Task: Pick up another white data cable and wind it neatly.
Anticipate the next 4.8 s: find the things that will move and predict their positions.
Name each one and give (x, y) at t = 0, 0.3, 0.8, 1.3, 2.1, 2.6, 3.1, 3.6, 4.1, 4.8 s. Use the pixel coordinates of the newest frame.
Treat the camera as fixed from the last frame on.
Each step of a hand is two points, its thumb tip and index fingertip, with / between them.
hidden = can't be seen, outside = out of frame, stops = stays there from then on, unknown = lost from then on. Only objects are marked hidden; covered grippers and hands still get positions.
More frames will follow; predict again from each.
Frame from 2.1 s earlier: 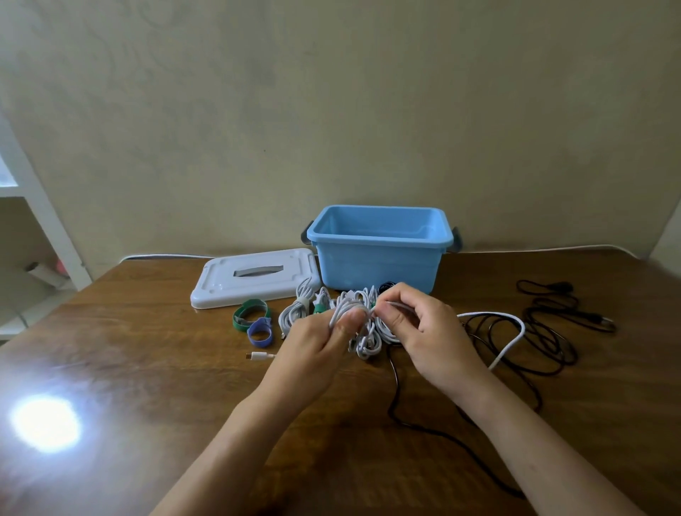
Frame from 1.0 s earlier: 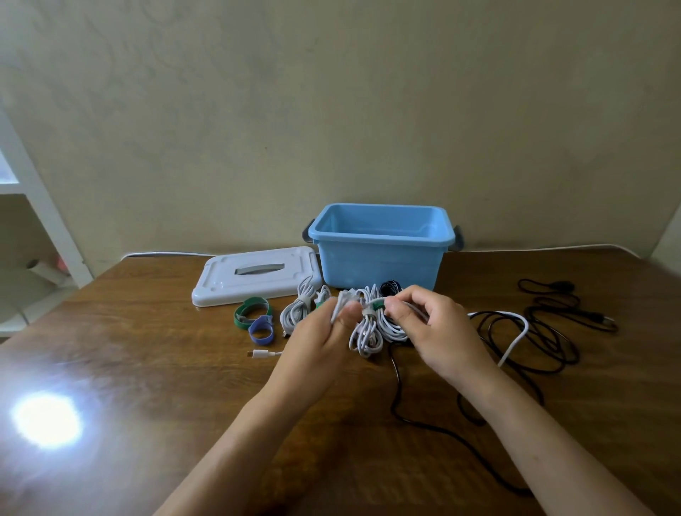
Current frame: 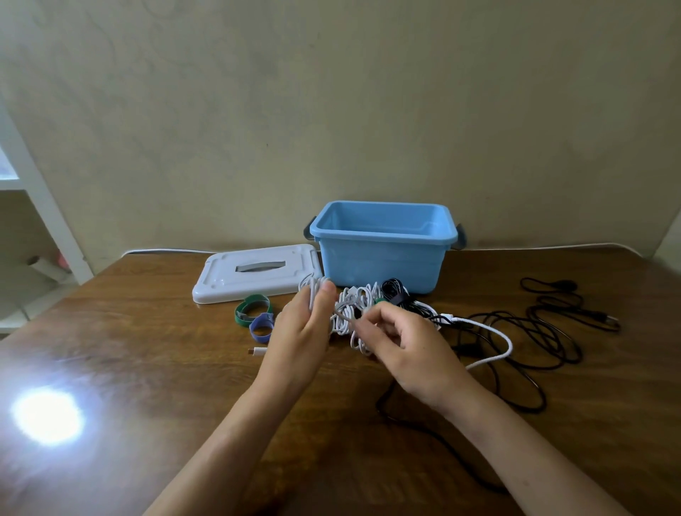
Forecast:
white data cable: (317, 298) (333, 303) (321, 291) (345, 303) (346, 308) (349, 309) (327, 301) (335, 305) (321, 298) (348, 306)
left hand: (328, 279)/(342, 303) (353, 296)/(352, 314) (335, 278)/(342, 302) (361, 295)/(381, 314) (363, 304)/(358, 331) (368, 314)/(344, 331) (349, 297)/(340, 311) (355, 302)/(341, 318) (341, 286)/(342, 304) (365, 310)/(350, 320)
right hand: (351, 320)/(352, 333) (338, 337)/(336, 347) (321, 364)/(334, 392) (356, 350)/(383, 358) (379, 301)/(383, 311) (371, 307)/(376, 316) (388, 295)/(387, 312) (381, 303)/(387, 309) (391, 299)/(398, 307) (372, 309)/(369, 319)

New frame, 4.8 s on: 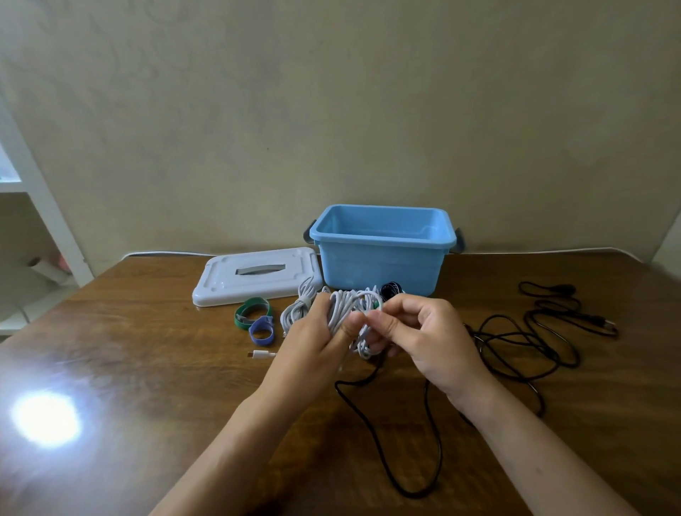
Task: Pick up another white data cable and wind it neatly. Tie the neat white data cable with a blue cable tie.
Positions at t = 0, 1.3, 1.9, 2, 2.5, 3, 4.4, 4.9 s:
white data cable: (347, 310) (351, 332) (355, 332) (351, 327) (195, 327) (181, 329) (362, 304) (366, 309)
blue cable tie: (262, 331) (262, 331) (262, 331) (262, 331) (262, 331) (246, 330) (362, 293) (361, 301)
left hand: (363, 314)/(349, 323) (357, 341)/(351, 312) (374, 350)/(359, 343) (360, 337)/(348, 327) (214, 334)/(197, 346) (200, 329)/(182, 347) (367, 308)/(369, 308) (365, 319)/(367, 330)
right hand: (370, 313)/(367, 322) (357, 312)/(348, 312) (368, 310)/(347, 313) (362, 306)/(341, 307) (281, 309)/(275, 306) (244, 337)/(250, 331) (371, 313)/(381, 301) (368, 310)/(389, 302)

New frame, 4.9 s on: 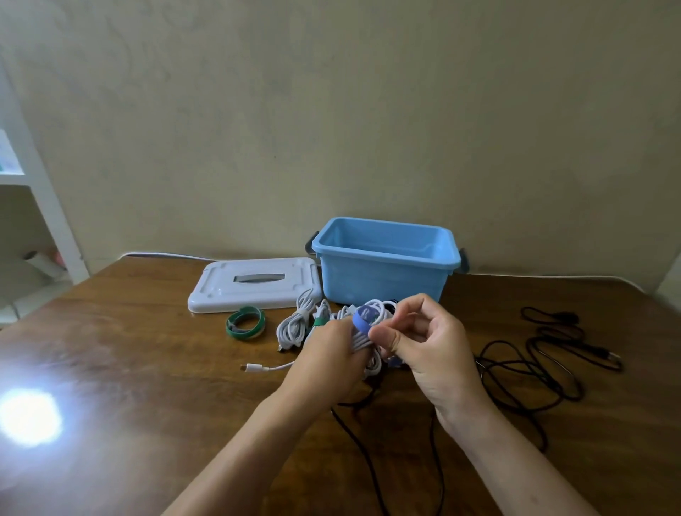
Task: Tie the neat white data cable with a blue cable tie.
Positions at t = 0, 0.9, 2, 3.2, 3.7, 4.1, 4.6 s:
white data cable: (367, 328) (361, 318) (392, 377) (375, 377) (374, 380) (374, 381) (381, 389)
blue cable tie: (363, 320) (333, 310) (385, 362) (376, 360) (378, 365) (377, 369) (382, 381)
left hand: (365, 337)/(366, 350) (360, 303)/(364, 342) (395, 346)/(387, 377) (373, 344)/(373, 359) (379, 345)/(373, 357) (380, 346)/(378, 344) (386, 357)/(388, 356)
right hand: (370, 331)/(392, 324) (361, 328)/(378, 315) (397, 351)/(384, 350) (381, 346)/(379, 338) (382, 349)/(392, 320) (379, 351)/(386, 321) (383, 350)/(382, 345)

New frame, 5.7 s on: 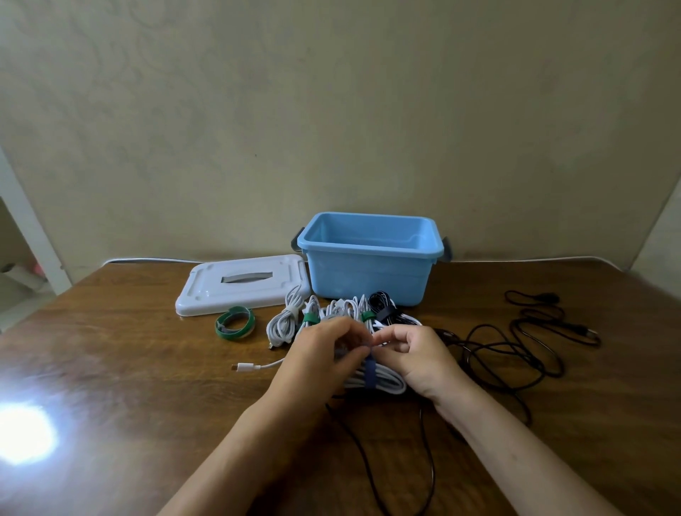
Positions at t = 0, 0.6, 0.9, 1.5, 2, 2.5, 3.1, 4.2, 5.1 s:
white data cable: (372, 377) (382, 377) (368, 371) (343, 353) (367, 338) (379, 339) (373, 342) (311, 298) (315, 310)
blue cable tie: (370, 371) (370, 371) (353, 361) (335, 354) (355, 346) (364, 345) (360, 342) (313, 306) (314, 307)
left hand: (368, 350)/(375, 341) (379, 349)/(369, 354) (348, 325)/(352, 332) (340, 310)/(331, 326) (353, 327)/(357, 331) (363, 330)/(365, 334) (373, 351)/(369, 342) (303, 298)/(316, 296) (369, 369)/(382, 368)
right hand: (364, 347)/(364, 342) (360, 347)/(367, 343) (353, 345)/(351, 344) (337, 352)/(340, 361) (355, 329)/(365, 357) (369, 326)/(361, 335) (366, 337)/(366, 349) (386, 319)/(375, 316) (431, 315)/(433, 316)

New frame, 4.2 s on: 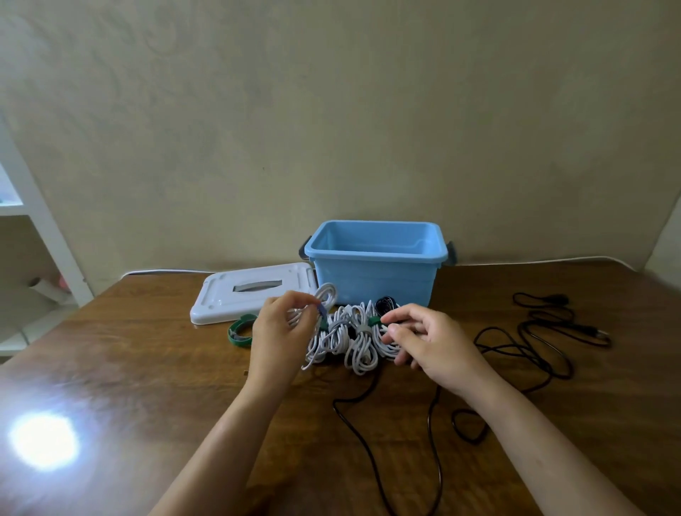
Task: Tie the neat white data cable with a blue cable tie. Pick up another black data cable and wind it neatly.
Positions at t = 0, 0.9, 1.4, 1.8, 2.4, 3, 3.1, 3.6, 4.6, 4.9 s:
long black data cable: (431, 415) (431, 415) (444, 415) (443, 406) (440, 395) (348, 340) (344, 343) (337, 316) (329, 323) (360, 339)
left hand: (311, 305)/(324, 303) (376, 373)/(389, 371) (363, 380)/(380, 371) (363, 348)/(373, 349) (357, 312)/(362, 323) (353, 303)/(365, 309) (368, 315)/(378, 318) (362, 319)/(354, 347) (347, 309)/(340, 335) (366, 331)/(358, 354)
right hand: (392, 324)/(381, 321) (437, 319)/(438, 320) (450, 374)/(443, 342) (444, 342)/(430, 319) (406, 315)/(403, 314) (365, 326)/(362, 319) (360, 325)/(357, 317) (366, 314)/(364, 302) (364, 362)/(380, 381) (384, 334)/(394, 342)

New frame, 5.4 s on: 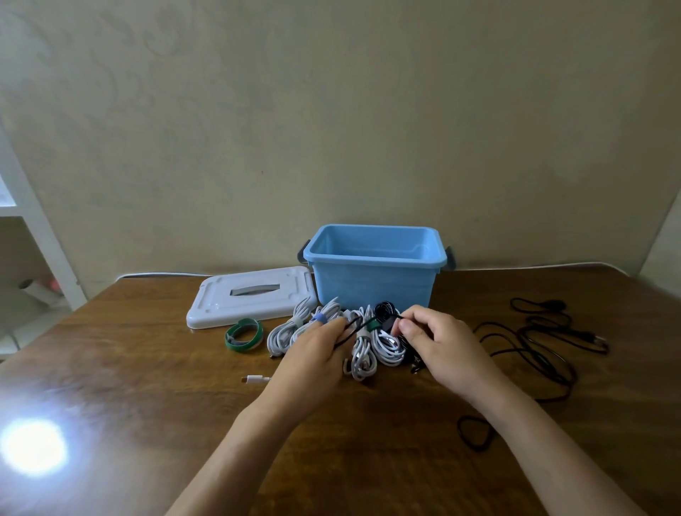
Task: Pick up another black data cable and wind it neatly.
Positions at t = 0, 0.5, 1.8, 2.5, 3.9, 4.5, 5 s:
long black data cable: (360, 329) (343, 324) (328, 321) (355, 334) (319, 314) (327, 304) (343, 323)
left hand: (353, 331)/(350, 351) (356, 308)/(360, 330) (341, 303)/(338, 352) (369, 332)/(352, 363) (330, 297)/(345, 323) (337, 293)/(341, 340) (355, 317)/(349, 336)
right hand: (399, 317)/(396, 338) (363, 342)/(348, 343) (369, 353)/(390, 372) (390, 319)/(403, 342) (360, 348)/(357, 361) (326, 393)/(347, 423) (365, 341)/(392, 354)

